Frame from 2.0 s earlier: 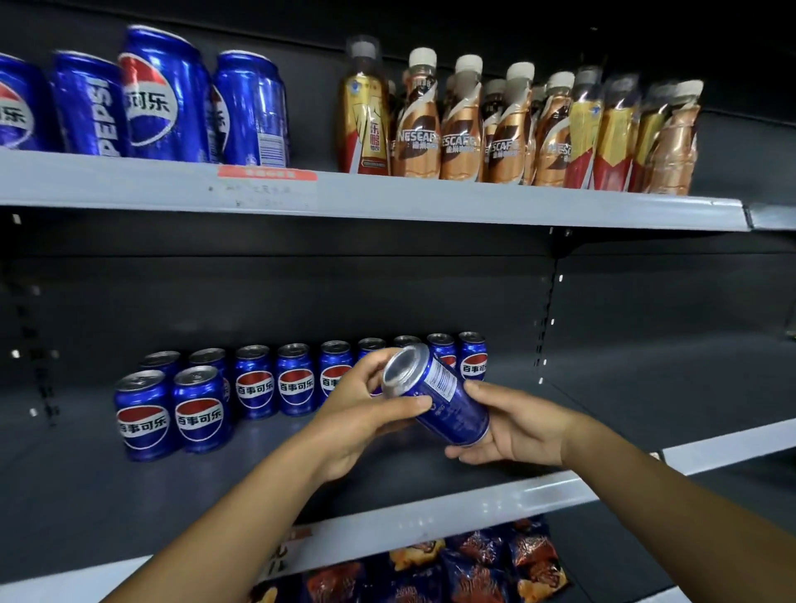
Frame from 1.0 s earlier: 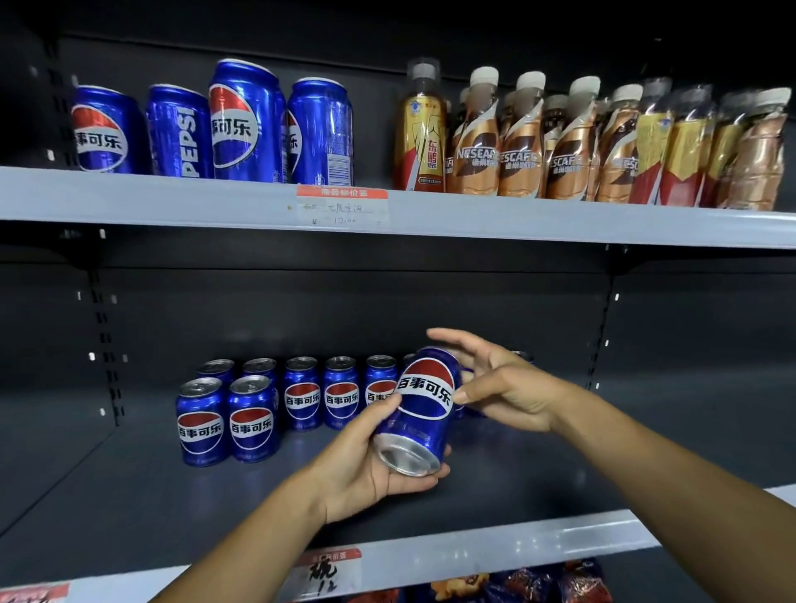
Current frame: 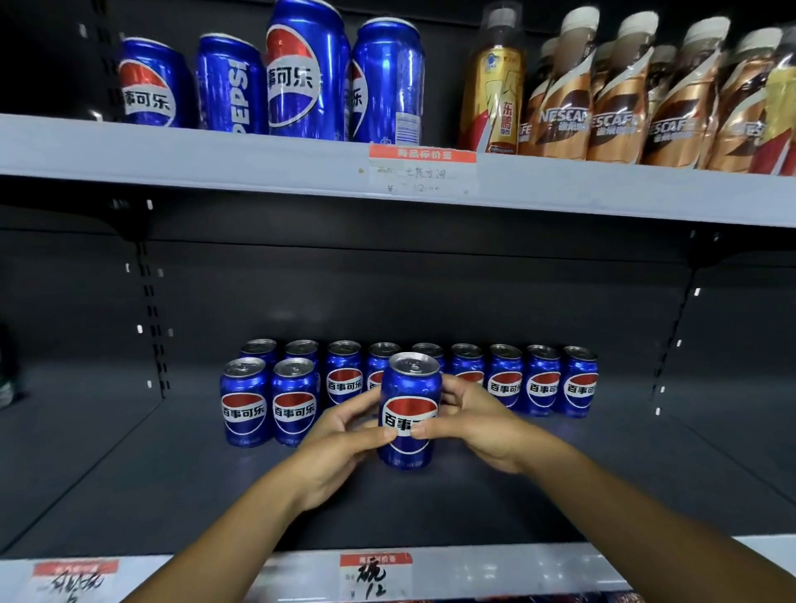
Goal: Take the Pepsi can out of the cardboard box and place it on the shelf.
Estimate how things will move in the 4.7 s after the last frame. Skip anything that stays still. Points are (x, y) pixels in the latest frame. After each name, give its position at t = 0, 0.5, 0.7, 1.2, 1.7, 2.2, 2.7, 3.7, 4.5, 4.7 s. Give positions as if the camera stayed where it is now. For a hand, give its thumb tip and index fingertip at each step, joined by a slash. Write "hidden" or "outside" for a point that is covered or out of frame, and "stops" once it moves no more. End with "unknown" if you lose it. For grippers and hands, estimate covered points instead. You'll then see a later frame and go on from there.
blue Pepsi can: (409, 410) (371, 403) (362, 401) (350, 403) (350, 405) (349, 401) (350, 401) (338, 400) stops
left hand: (403, 438)/(404, 392) (354, 443)/(359, 414) (348, 440)/(352, 413) (340, 445)/(338, 416) (342, 448)/(338, 419) (345, 444)/(343, 413) (350, 452)/(346, 417) (495, 475)/(462, 439) outside outside
right hand: (410, 435)/(406, 388) (362, 423)/(367, 386) (352, 418)/(358, 386) (339, 422)/(342, 390) (343, 422)/(342, 389) (341, 417)/(346, 387) (342, 419)/(348, 387) (482, 461)/(476, 446) outside outside

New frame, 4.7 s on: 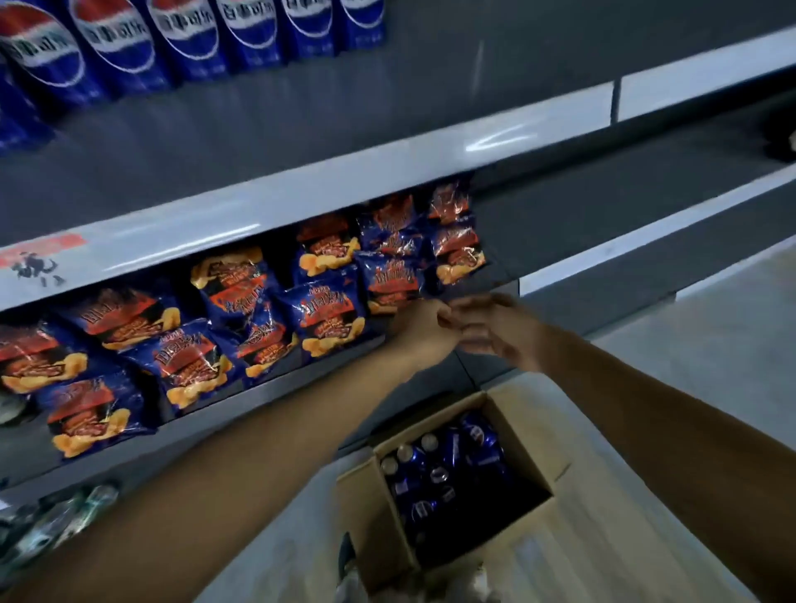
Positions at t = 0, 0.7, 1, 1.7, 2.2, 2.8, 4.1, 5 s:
blue Pepsi can: (410, 459) (410, 459) (410, 459) (410, 459) (421, 462) (442, 432) (432, 276) (260, 124)
left hand: (465, 325)/(462, 324) (408, 451)/(402, 444) (404, 479)/(409, 454) (415, 464)/(425, 445) (409, 471)/(419, 449) (435, 441)/(434, 415) (475, 224)/(413, 232) outside/(206, 56)
right hand: (447, 313)/(442, 309) (469, 470)/(463, 464) (463, 492)/(457, 486) (455, 480)/(454, 477) (460, 474)/(458, 471) (462, 440)/(461, 426) (481, 297)/(437, 253) (252, 162)/(233, 76)

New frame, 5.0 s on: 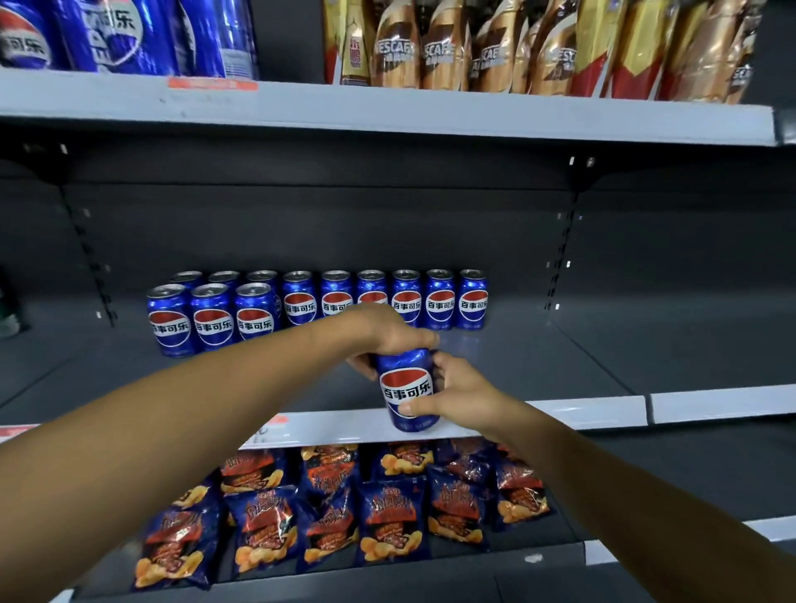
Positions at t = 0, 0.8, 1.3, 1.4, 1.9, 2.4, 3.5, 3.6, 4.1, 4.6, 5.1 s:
blue Pepsi can: (408, 388) (333, 323) (310, 323) (305, 324) (298, 324) stops
left hand: (441, 332)/(394, 355) (316, 341)/(316, 313) (305, 357)/(298, 337) (302, 354)/(294, 343) (291, 346)/(277, 341) (291, 341)/(282, 348) (285, 344)/(284, 353) (282, 347)/(284, 353) (281, 350)/(290, 351) (327, 360)/(332, 351) (435, 403)/(444, 397)
right hand: (399, 409)/(405, 368) (321, 343)/(329, 317) (301, 345)/(307, 316) (298, 345)/(306, 312) (289, 341)/(295, 313) (291, 338)/(298, 312) (293, 338)/(303, 315) (293, 342)/(304, 318) (300, 349)/(323, 325) (351, 353)/(364, 339) (463, 401)/(459, 397)

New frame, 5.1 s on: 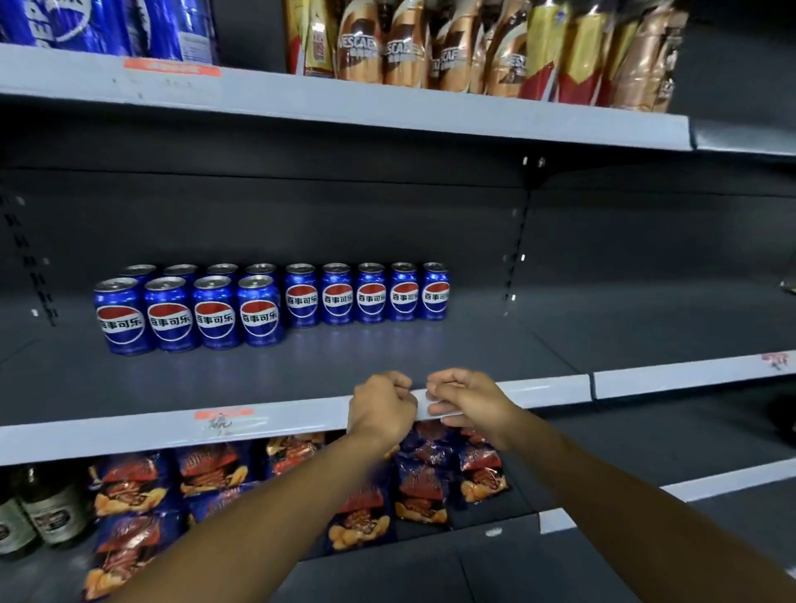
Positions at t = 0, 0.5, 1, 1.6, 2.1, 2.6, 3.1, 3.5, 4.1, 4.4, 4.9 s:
blue Pepsi can: hidden hidden outside outside outside outside outside outside outside outside (479, 566)
left hand: (401, 389)/(410, 383) (448, 472)/(457, 486) (428, 589)/(420, 593) outside outside outside outside outside outside outside (496, 537)/(464, 530)
right hand: (428, 385)/(424, 382) (458, 469)/(455, 468) (448, 573)/(446, 573) outside outside outside outside outside outside outside (500, 515)/(498, 515)

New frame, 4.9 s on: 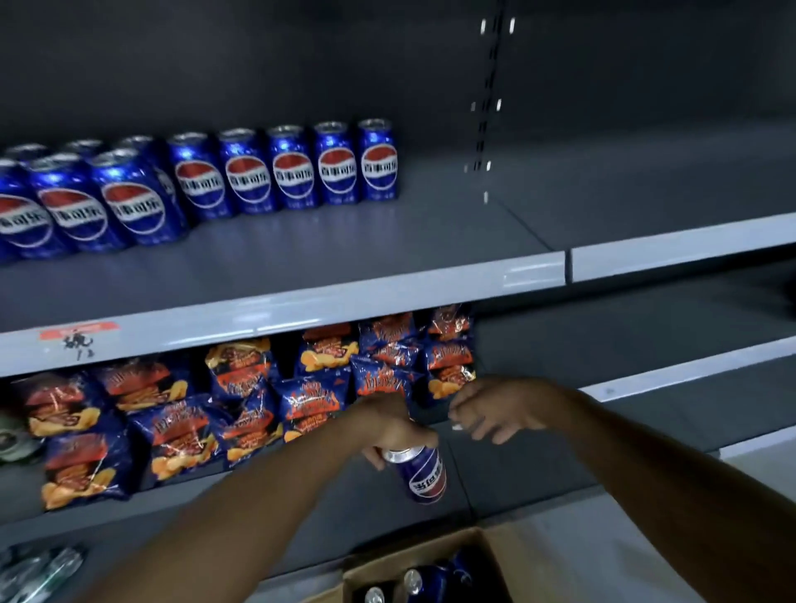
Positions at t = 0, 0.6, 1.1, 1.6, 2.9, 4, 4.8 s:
blue Pepsi can: (419, 466) (381, 321) (286, 219) (244, 217) (181, 209) (189, 194) (195, 194)
left hand: (438, 438)/(410, 430) (391, 262)/(372, 268) (287, 187)/(282, 156) (212, 224)/(218, 185) (191, 250)/(193, 214) (195, 250)/(187, 236) (195, 245)/(186, 227)
right hand: (446, 415)/(448, 414) (414, 317)/(388, 300) (303, 273)/(291, 232) (264, 248)/(260, 205) (168, 231)/(187, 199) (187, 215)/(199, 183) (200, 229)/(213, 190)

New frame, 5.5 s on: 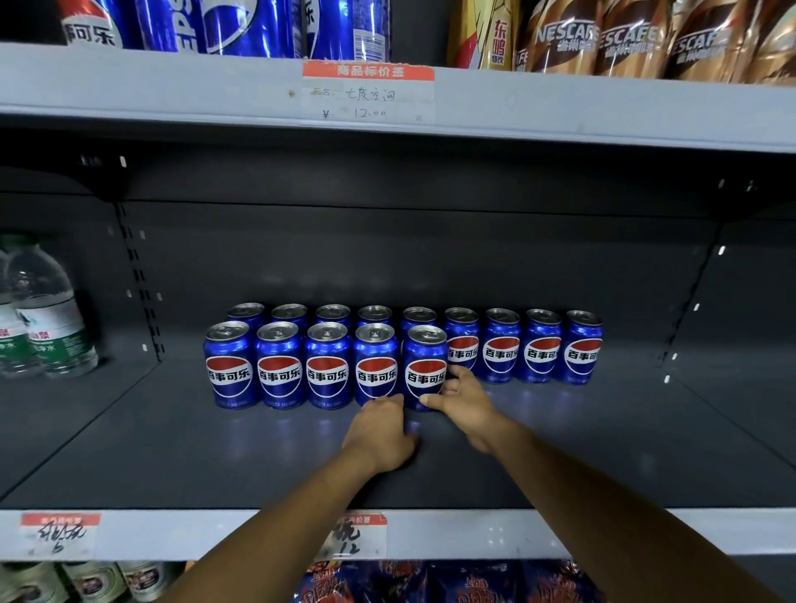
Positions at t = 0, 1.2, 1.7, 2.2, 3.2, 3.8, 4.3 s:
left hand: (418, 423)/(405, 411) (627, 498)/(623, 479) outside outside outside outside outside
right hand: (421, 400)/(440, 369) (668, 481)/(654, 465) outside outside outside outside outside

